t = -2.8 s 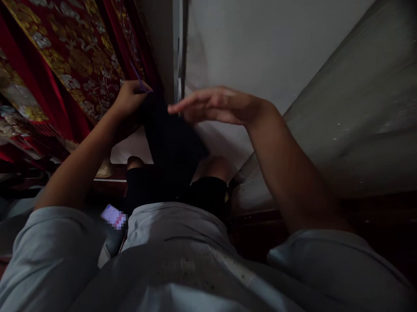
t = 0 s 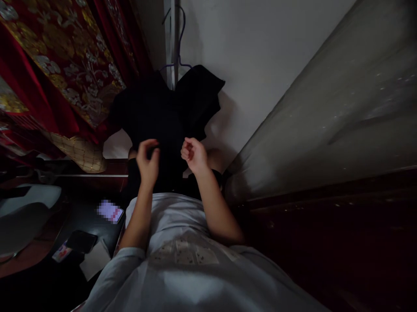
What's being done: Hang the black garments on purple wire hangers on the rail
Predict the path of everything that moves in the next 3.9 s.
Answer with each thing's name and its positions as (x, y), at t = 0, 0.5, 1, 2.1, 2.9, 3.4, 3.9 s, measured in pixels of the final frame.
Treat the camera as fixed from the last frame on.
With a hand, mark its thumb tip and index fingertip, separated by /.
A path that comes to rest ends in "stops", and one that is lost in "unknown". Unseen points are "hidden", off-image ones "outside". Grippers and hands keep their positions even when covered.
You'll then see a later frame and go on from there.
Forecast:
black zip-up garment: (166, 117) (163, 122) (171, 126) (169, 138) (178, 156) (177, 148) (166, 148)
left hand: (157, 150)/(153, 142) (177, 150)/(175, 151) (152, 86)/(148, 82) (119, 140)/(121, 142) (174, 123)/(181, 131) (160, 152)/(148, 164) (140, 144)/(135, 150)
right hand: (184, 138)/(186, 146) (182, 88)/(181, 97) (178, 70)/(176, 89) (182, 131)/(183, 140) (187, 129)/(188, 133) (176, 107)/(179, 103) unknown

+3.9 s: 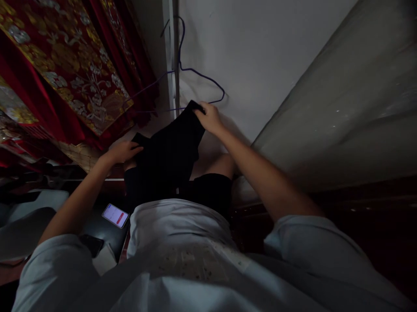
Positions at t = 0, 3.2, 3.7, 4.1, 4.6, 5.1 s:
black zip-up garment: (169, 152) (188, 127) (201, 107) (206, 92) (127, 154) (163, 133)
purple wire hanger: (179, 81) (179, 73) (190, 49) outside (123, 113) (138, 79)
left hand: (143, 149)/(139, 155) (150, 91)/(151, 90) (149, 68)/(149, 66) (145, 33)/(159, 57) (132, 117)/(134, 128) (128, 85)/(125, 76)

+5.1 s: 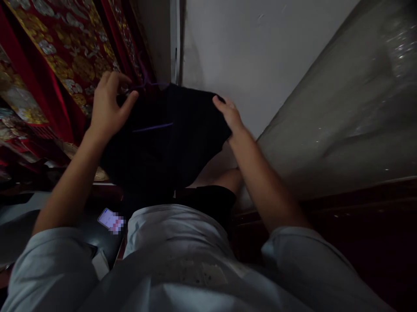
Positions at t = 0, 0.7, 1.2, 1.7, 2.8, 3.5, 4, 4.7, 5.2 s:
black zip-up garment: (166, 139) (178, 126) (181, 131) (183, 122) (170, 125) (172, 124) (171, 130) (170, 132) (178, 132)
purple wire hanger: (147, 89) (176, 83) (176, 91) stops
left hand: (140, 95)/(137, 87) (192, 119)/(205, 126) (190, 116)/(185, 87) (204, 134)/(210, 120) (176, 165)/(173, 156) (179, 166)/(176, 159) (176, 168)/(178, 168) (160, 89)/(153, 93) (136, 140)/(144, 149)
right hand: (212, 95)/(207, 98) (231, 102)/(223, 102) (232, 110)/(229, 106) (179, 146)/(178, 148) (181, 161)/(184, 166) (180, 158)/(180, 165) (178, 98)/(173, 108) (171, 117)/(172, 126) (178, 145)/(180, 153)

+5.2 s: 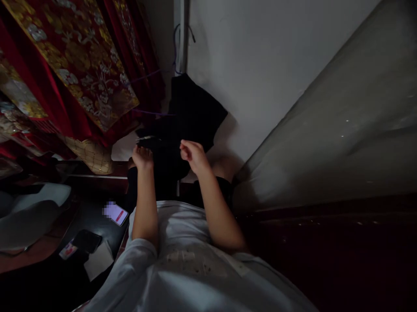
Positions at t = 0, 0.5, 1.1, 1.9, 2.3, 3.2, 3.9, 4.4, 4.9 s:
black zip-up garment: (181, 126) (180, 158) (193, 149) (182, 139) (175, 142) (191, 123) (183, 124) (209, 95) (200, 99)
purple wire hanger: (174, 78) (174, 78) (174, 78) (178, 82) (179, 84) (178, 75) (178, 77) (179, 67) (152, 61)
left hand: (137, 135)/(146, 144) (180, 132)/(181, 136) (179, 160)/(171, 167) (150, 126)/(141, 123) (150, 89)/(148, 96) (141, 79)/(138, 96) (154, 75)/(151, 91) (170, 79)/(166, 92) (158, 71)/(158, 71)
right hand: (181, 139)/(182, 148) (182, 151)/(186, 138) (192, 113)/(185, 109) (204, 108)/(211, 111) (200, 115)/(204, 116) unknown

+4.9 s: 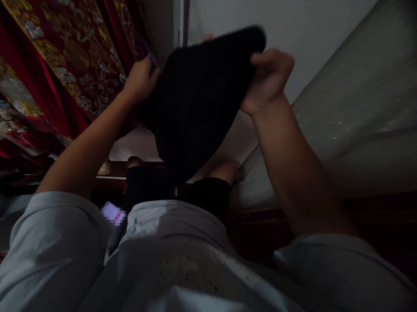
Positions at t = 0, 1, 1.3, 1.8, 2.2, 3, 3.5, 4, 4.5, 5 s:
black zip-up garment: (199, 100) (180, 120) (177, 126) (175, 124) (174, 122) (180, 125) (178, 128) (175, 122) (187, 117) (182, 132)
purple wire hanger: (151, 61) (204, 62) (180, 75) (188, 78) stops
left hand: (157, 71)/(156, 71) (132, 111)/(146, 120) (153, 143)/(150, 142) (163, 157)/(160, 157) (174, 159)/(168, 152) (184, 142)/(182, 131) (195, 85)/(183, 91) (125, 104)/(126, 105) (133, 97)/(131, 100) unknown
right hand: (250, 30)/(202, 51) (213, 100)/(231, 77) (202, 114)/(217, 78) (177, 143)/(179, 159) (179, 149)/(182, 162) (192, 79)/(190, 101) (185, 96)/(185, 114) (182, 135)/(181, 145) (185, 135)/(184, 146) (179, 137)/(179, 147)

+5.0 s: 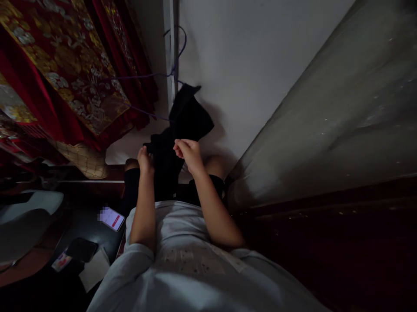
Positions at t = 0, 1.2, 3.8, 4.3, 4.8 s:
black zip-up garment: (177, 134) (167, 153) (178, 126) (193, 125) (192, 118)
purple wire hanger: (171, 83) (171, 83) (175, 81) (175, 78) (184, 51)
right hand: (175, 139)/(175, 149) (185, 115)/(188, 118) unknown

